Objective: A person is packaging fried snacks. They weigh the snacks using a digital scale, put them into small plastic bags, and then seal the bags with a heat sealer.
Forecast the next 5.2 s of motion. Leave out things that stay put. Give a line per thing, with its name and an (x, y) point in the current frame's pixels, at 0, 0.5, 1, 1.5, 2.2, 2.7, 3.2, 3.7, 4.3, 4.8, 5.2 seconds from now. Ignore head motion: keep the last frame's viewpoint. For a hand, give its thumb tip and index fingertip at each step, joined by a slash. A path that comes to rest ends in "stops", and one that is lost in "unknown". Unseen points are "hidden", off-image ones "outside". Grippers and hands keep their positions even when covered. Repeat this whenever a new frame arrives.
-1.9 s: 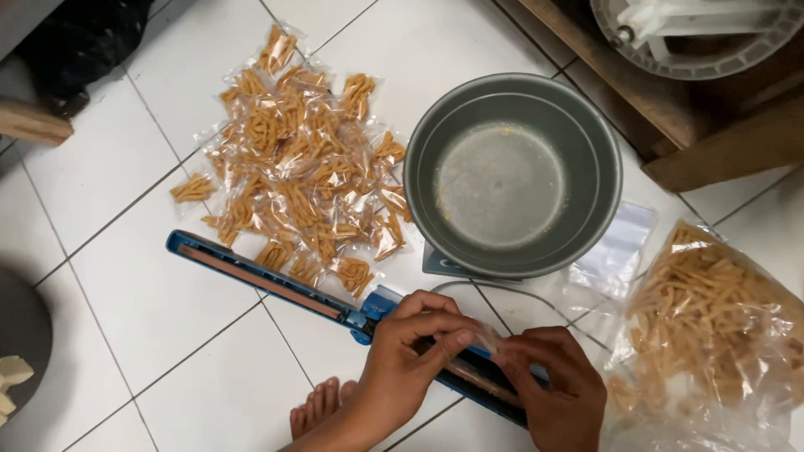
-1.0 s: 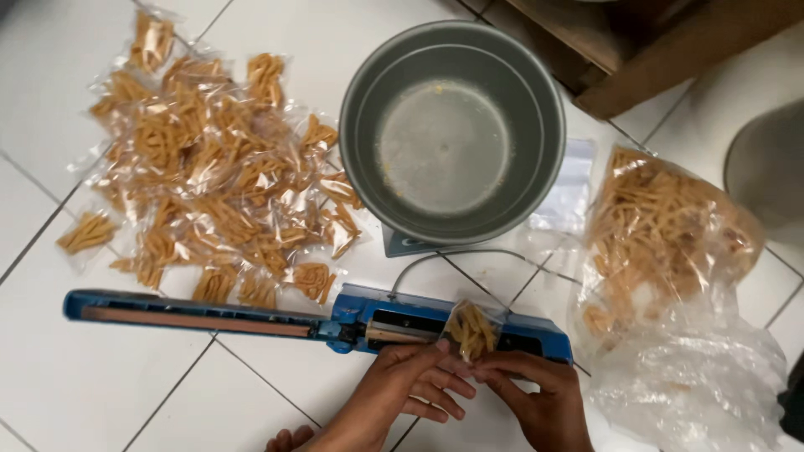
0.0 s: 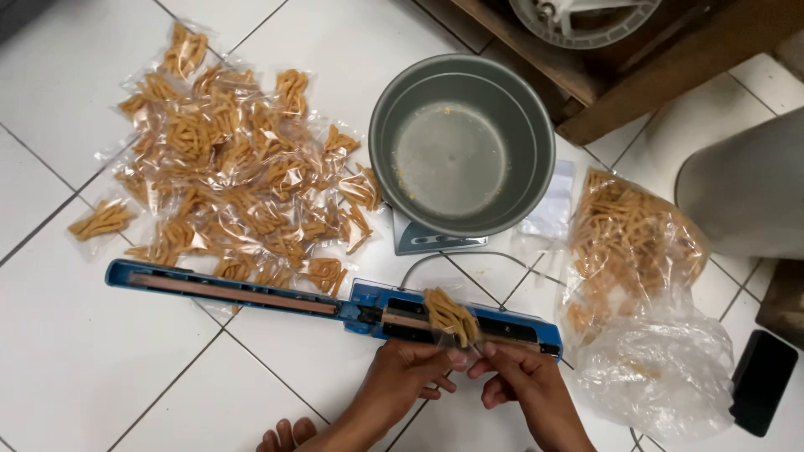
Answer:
small clear bag of snack sticks: (451, 319) (458, 318) (460, 318) (470, 327) (460, 310) (459, 305) (461, 304) (457, 301) (452, 299) (454, 298) (464, 300)
left hand: (457, 353)/(467, 362) (468, 356)/(474, 365) (468, 351)/(475, 363) (479, 343)/(490, 351) (451, 331)/(462, 333) (476, 411)/(471, 345) (479, 412)/(469, 340) (474, 409)/(467, 341) (466, 412)/(466, 344) (471, 419)/(465, 345) (466, 375)/(474, 341)
right hand: (487, 347)/(470, 368) (497, 338)/(480, 366) (493, 343)/(485, 369) (509, 351)/(494, 351) (485, 341)/(474, 346) (473, 363)/(462, 353) (495, 337)/(501, 318) (472, 337)/(469, 303) (465, 334)/(453, 294) (466, 339)/(447, 301) (474, 336)/(452, 308)

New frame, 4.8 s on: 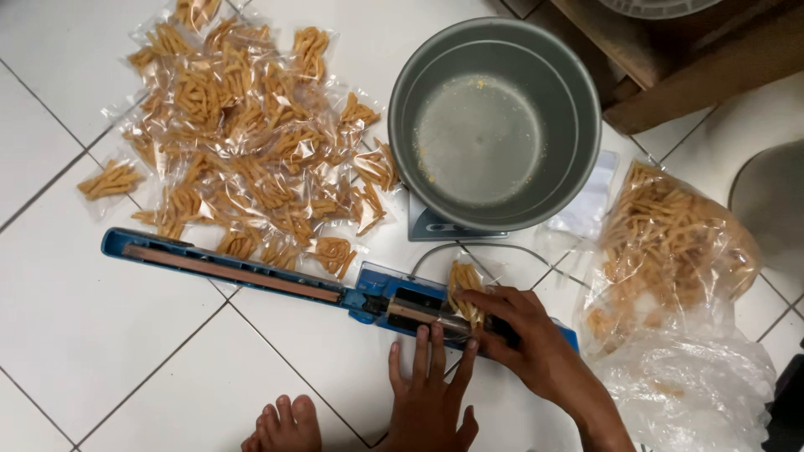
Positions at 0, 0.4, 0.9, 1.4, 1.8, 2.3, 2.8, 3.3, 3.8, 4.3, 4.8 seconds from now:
small clear bag of snack sticks: (466, 291) (476, 296) (471, 286) (476, 292) (479, 303) (474, 288) (474, 289) (470, 293) (468, 291) (469, 289) (461, 277)
left hand: (472, 415)/(474, 342) (471, 375)/(483, 342) (499, 393)/(478, 334) (490, 386)/(478, 331) (479, 397)/(487, 348) (473, 382)/(485, 337) (496, 388)/(479, 335) (493, 387)/(480, 334) (487, 383)/(486, 336) (481, 383)/(487, 337) (473, 382)/(484, 348)
right hand: (475, 338)/(458, 295) (484, 336)/(463, 304) (483, 320)/(460, 296) (486, 328)/(465, 300) (495, 342)/(469, 315) (472, 325)/(470, 271) (473, 326)/(469, 296) (482, 315)/(470, 303) (489, 311)/(474, 295) (483, 326)/(475, 276) (459, 310)/(443, 293)

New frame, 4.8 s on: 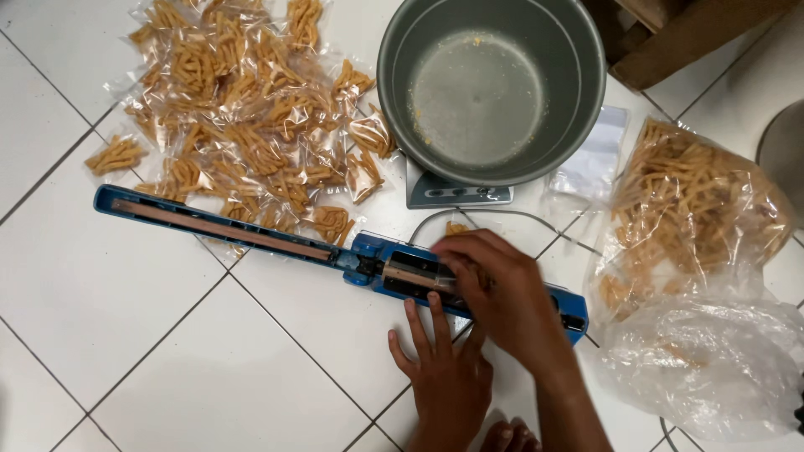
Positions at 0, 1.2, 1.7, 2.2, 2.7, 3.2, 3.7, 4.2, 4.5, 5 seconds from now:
small clear bag of snack sticks: (455, 239) (465, 253) (458, 255) (462, 254) (464, 254) stops
blue heat sealer: (358, 264) (459, 289) (452, 287) (449, 288) (450, 286) (451, 285) (463, 289) (388, 273) (345, 247) (361, 256)
left hand: (473, 353)/(483, 317) (469, 353)/(484, 320) (478, 352)/(478, 309) (483, 340)/(478, 308) (480, 340)/(478, 314) (475, 342)/(481, 311) (475, 349)/(480, 333) (495, 349)/(484, 295) (487, 350)/(480, 299) (457, 334)/(462, 323)
right hand: (448, 266)/(430, 248) (568, 302)/(551, 286) (557, 297)/(527, 265) (557, 297)/(530, 271) (555, 297)/(527, 270) (555, 296)/(528, 269) (607, 387)/(561, 322) (355, 268)/(334, 234) (338, 268)/(333, 234) (450, 283)/(474, 206)

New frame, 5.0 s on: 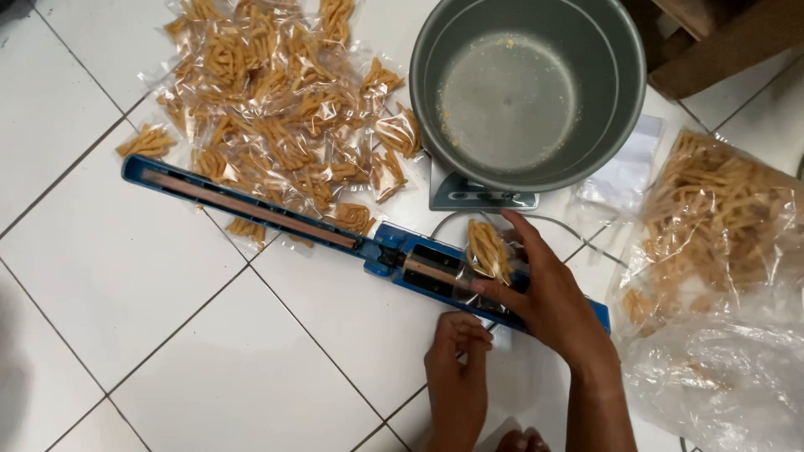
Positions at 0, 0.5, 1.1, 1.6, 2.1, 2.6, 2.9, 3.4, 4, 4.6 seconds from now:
small clear bag of snack sticks: (489, 252) (468, 311) (464, 334) (473, 333) (471, 328) (474, 325) (473, 325) (487, 325) (492, 327) (470, 328)
left hand: (477, 339)/(483, 329) (435, 285)/(489, 304) (467, 315)/(479, 312) (488, 325)/(487, 314) (488, 320)/(491, 307) (486, 318)/(492, 310) (484, 315)/(491, 312) (496, 316)/(503, 309) (503, 318)/(505, 313) (490, 317)/(490, 315)
right hand: (474, 288)/(502, 211) (520, 299)/(493, 272) (486, 294)/(481, 262) (499, 299)/(494, 295) (497, 287)/(496, 281) (475, 271)/(476, 269) (472, 273)/(472, 271) (498, 280)/(491, 270) (501, 290)/(502, 269) (491, 253)/(477, 246)

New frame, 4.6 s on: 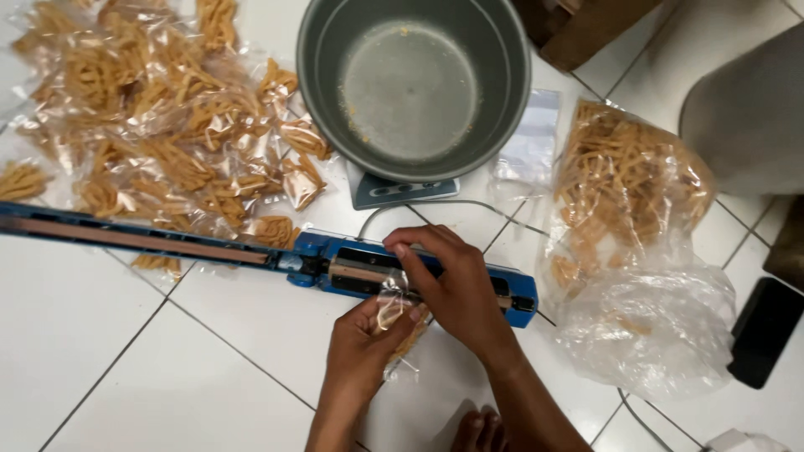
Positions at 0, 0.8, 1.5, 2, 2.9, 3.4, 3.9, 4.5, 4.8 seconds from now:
blue heat sealer: (304, 265) (396, 289) (407, 276) (395, 269) (398, 269) (400, 270) (384, 294) (321, 262) (321, 262)
left hand: (418, 311)/(419, 309) (400, 323)/(391, 331) (420, 304)/(417, 302) (421, 304)/(414, 307) (414, 309)/(413, 308) (411, 307)/(412, 307) (336, 255)/(343, 255) (396, 306)/(404, 306) (396, 306)/(404, 305)
right hand: (399, 250)/(387, 244) (358, 351)/(376, 264) (481, 270)/(468, 256) (470, 256)/(459, 254) (471, 256)/(461, 264) (455, 277)/(453, 266) (320, 312)/(232, 256) (362, 261)/(350, 232) (391, 276)/(379, 259)

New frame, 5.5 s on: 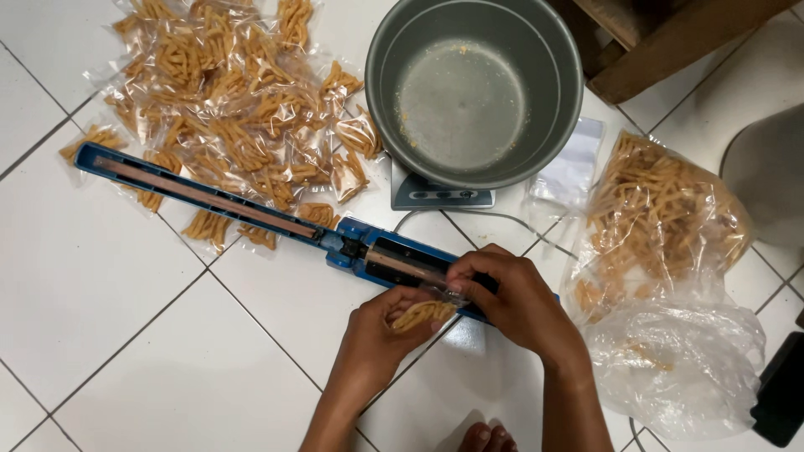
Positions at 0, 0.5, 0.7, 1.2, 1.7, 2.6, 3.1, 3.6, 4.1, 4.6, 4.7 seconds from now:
small clear bag of snack sticks: (425, 313) (340, 216) (286, 151) hidden hidden hidden hidden hidden hidden hidden hidden
large clear bag of snack sticks: (666, 274) (666, 274) (666, 274) (666, 274) (666, 274) (658, 266) (672, 269) (683, 274) (709, 280) (716, 281) (716, 281)
handful of fried snack sticks: hidden hidden hidden hidden (727, 385) hidden hidden (638, 351) (718, 374) (636, 284) (585, 213)
left hand: (441, 322)/(435, 308) (331, 226)/(330, 202) (284, 228)/(243, 199) (396, 266)/(410, 264) (648, 395)/(648, 396) (667, 376)/(605, 306) (634, 358)/(608, 306) (632, 356)/(631, 315) (647, 346)/(657, 308) (575, 283)/(581, 273) (520, 268)/(530, 256)
right hand: (453, 281)/(448, 286) (347, 222)/(353, 188) (302, 158)/(315, 126) (406, 227)/(397, 218) (715, 415)/(689, 421) (595, 355)/(579, 365) (585, 338)/(582, 349) (636, 349)/(614, 351) (686, 352)/(679, 372) (604, 267)/(588, 270) (550, 197)/(540, 205)

